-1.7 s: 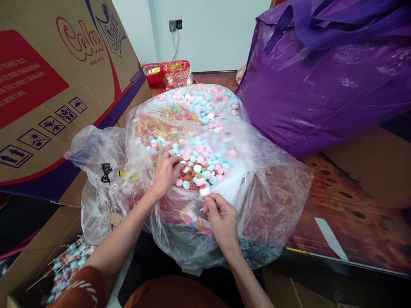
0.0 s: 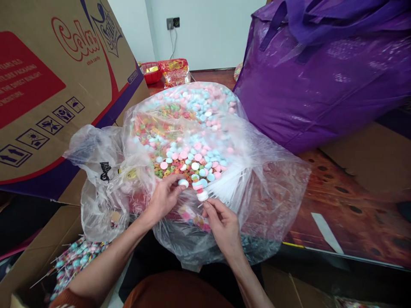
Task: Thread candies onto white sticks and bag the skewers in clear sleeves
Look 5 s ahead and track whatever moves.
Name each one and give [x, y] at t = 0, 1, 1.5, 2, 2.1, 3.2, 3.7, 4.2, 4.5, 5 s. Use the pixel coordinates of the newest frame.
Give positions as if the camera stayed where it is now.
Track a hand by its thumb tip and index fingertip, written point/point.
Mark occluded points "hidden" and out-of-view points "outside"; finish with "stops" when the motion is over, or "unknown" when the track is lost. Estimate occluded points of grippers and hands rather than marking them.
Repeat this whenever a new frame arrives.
white stick with white candies: [203, 196] [193, 198] [190, 195] [199, 197] [213, 200] [337, 206] stops
white skewer stick: hidden hidden hidden hidden hidden [210, 195] [248, 220] [200, 204] [198, 204] [197, 200]
pale blue-white marshmallow: [184, 183] [185, 178] [188, 181] [191, 182] [202, 184] [331, 186] stops
pink marshmallow: hidden hidden hidden hidden hidden hidden [168, 171] [178, 178] [179, 179] [187, 187]
left hand: [185, 186]/[187, 179] [183, 180]/[186, 174] [186, 184]/[191, 177] [184, 181]/[187, 172] [178, 175]/[179, 167] [168, 172]/[173, 168] [169, 173]/[172, 167] [180, 180]/[182, 181] [179, 181]/[181, 181] [187, 186]/[190, 186]
right hand: [206, 203]/[201, 207] [198, 207]/[196, 216] [195, 202]/[193, 211] [201, 203]/[200, 212] [219, 207]/[216, 217] [222, 195]/[211, 192] [233, 213]/[232, 214] [209, 216]/[201, 212] [208, 215]/[200, 214] [204, 208]/[194, 203]

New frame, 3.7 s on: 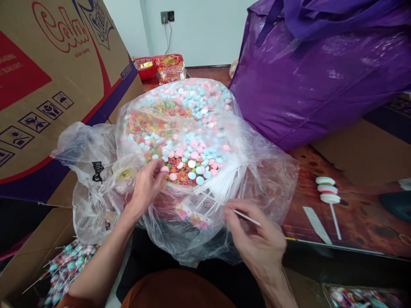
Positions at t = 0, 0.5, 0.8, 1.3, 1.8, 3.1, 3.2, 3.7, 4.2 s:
white skewer stick: [245, 217] [197, 202] [195, 202] [194, 198] [191, 193] [188, 200] [190, 199] [195, 198] [199, 199]
pink marshmallow: [164, 169] [175, 177] [176, 178] [184, 185] [181, 181] [185, 192] [189, 195] [194, 196] [198, 198]
left hand: [165, 171]/[168, 165] [176, 178]/[179, 179] [176, 179]/[177, 179] [184, 184]/[187, 184] [178, 182]/[184, 181] [185, 197]/[188, 187] [187, 197]/[192, 189] [178, 177]/[185, 176] [185, 181]/[189, 181]
right hand: [230, 210]/[229, 211] [207, 214]/[198, 210] [205, 213]/[197, 212] [201, 206]/[191, 201] [201, 204]/[191, 198] [194, 207]/[185, 200] [195, 204]/[186, 201] [201, 207]/[193, 206] [204, 208]/[197, 208]

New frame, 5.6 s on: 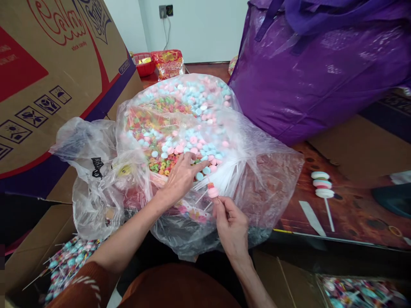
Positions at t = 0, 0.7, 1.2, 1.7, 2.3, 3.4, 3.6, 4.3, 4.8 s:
white skewer stick: [213, 194] [197, 194] [196, 194] [194, 194] [190, 191] [192, 191] [191, 191] [188, 191] [186, 191]
pink marshmallow: [213, 192] [197, 194] [196, 194] [194, 194] [190, 190] [192, 191] [191, 191] [188, 191] [186, 191]
blue and white marshmallow: hidden [185, 172] [183, 176] [183, 175] [186, 180] [187, 181] [186, 181] [181, 183] [180, 183]
left hand: [196, 171]/[208, 167] [191, 176]/[189, 169] [187, 181]/[186, 174] [185, 179]/[184, 171] [184, 182]/[190, 176] [184, 170]/[181, 171] [183, 172]/[179, 173] [179, 171]/[180, 173] [179, 174]/[181, 177]
right hand: [216, 199]/[211, 207] [201, 202]/[195, 206] [202, 201]/[197, 205] [201, 202]/[194, 207] [193, 196]/[190, 206] [196, 198]/[191, 203] [194, 198]/[189, 202] [195, 200]/[188, 197] [192, 199]/[188, 204]

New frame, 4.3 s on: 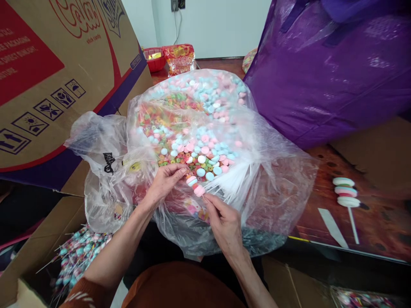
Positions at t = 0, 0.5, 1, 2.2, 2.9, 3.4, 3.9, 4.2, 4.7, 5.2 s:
white skewer stick: [199, 191] [197, 190] [208, 191] [228, 197] [213, 200] [209, 197] [205, 192] [215, 195] [346, 208] [346, 203]
pink marshmallow: [199, 191] [197, 190] [208, 191] [228, 197] [213, 200] [209, 197] [205, 192] [215, 195] [346, 208] [346, 203]
blue and white marshmallow: [192, 181] [190, 182] [203, 183] [225, 188] [207, 190] [204, 187] [202, 184] [210, 186] [345, 194] [344, 190]
light blue marshmallow: hidden hidden hidden hidden [199, 173] [199, 175] [201, 176] [206, 177] [343, 180] [340, 175]
left hand: [191, 170]/[191, 171] [192, 172]/[192, 175] [201, 172]/[204, 181] [208, 183]/[218, 178] [202, 179]/[200, 170] [197, 180]/[201, 171] [196, 179]/[204, 172] [197, 175]/[200, 166] [207, 162]/[209, 156] [227, 161]/[229, 158]
right hand: [206, 200]/[199, 196] [204, 199]/[198, 204] [211, 197]/[205, 202] [231, 204]/[224, 207] [217, 208]/[211, 212] [213, 202]/[210, 215] [207, 196]/[204, 205] [217, 201]/[212, 209] [348, 218]/[332, 214] [346, 216]/[330, 210]

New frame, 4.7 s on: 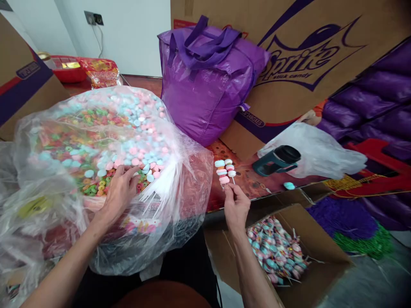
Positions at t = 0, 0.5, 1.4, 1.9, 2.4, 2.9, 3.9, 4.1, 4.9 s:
white skewer stick: [224, 181] [222, 178] [184, 189] [227, 170] [229, 171] [230, 164] stops
pink marshmallow: [224, 181] [222, 178] [184, 189] [227, 170] [229, 170] [230, 164] stops
blue and white marshmallow: [222, 172] [219, 171] [179, 182] [224, 165] [223, 164] [224, 158] stops
light blue marshmallow: [220, 163] [217, 161] [173, 172] [220, 159] [219, 160] [220, 154] stops
left hand: [137, 174]/[141, 167] [148, 170]/[151, 166] [174, 178]/[173, 169] [136, 178]/[136, 173] [124, 183]/[124, 178] [123, 186]/[123, 180] [125, 187]/[128, 181] [124, 180]/[131, 176] [112, 181]/[115, 173]
right hand: [227, 186]/[223, 186] [225, 186]/[221, 184] [194, 194]/[184, 197] [232, 176]/[227, 174] [235, 177]/[232, 179] [236, 174]/[235, 170] [211, 188]/[214, 176] [229, 187]/[225, 186] [161, 210]/[152, 208]

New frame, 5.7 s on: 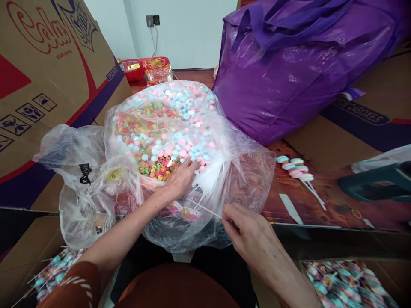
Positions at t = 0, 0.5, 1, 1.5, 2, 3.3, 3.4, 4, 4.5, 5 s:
white skewer stick: [207, 210] [201, 204] [185, 197] [181, 195] [181, 187] [185, 189] stops
blue and white marshmallow: hidden [181, 174] [177, 179] [173, 180] [180, 185] [184, 186] [184, 186] stops
left hand: [192, 174]/[201, 170] [186, 179]/[183, 170] [180, 183]/[179, 175] [175, 184]/[175, 176] [177, 190]/[184, 181] [178, 178]/[179, 172] [176, 179]/[180, 174] [181, 178]/[178, 174] [167, 162]/[169, 162] [167, 156]/[172, 150]
right hand: [228, 216]/[223, 226] [220, 218]/[212, 218] [193, 208]/[185, 206] [189, 206]/[179, 196] [185, 194]/[177, 191] [192, 197]/[184, 194] [191, 197]/[183, 195] [189, 194]/[185, 200] stops

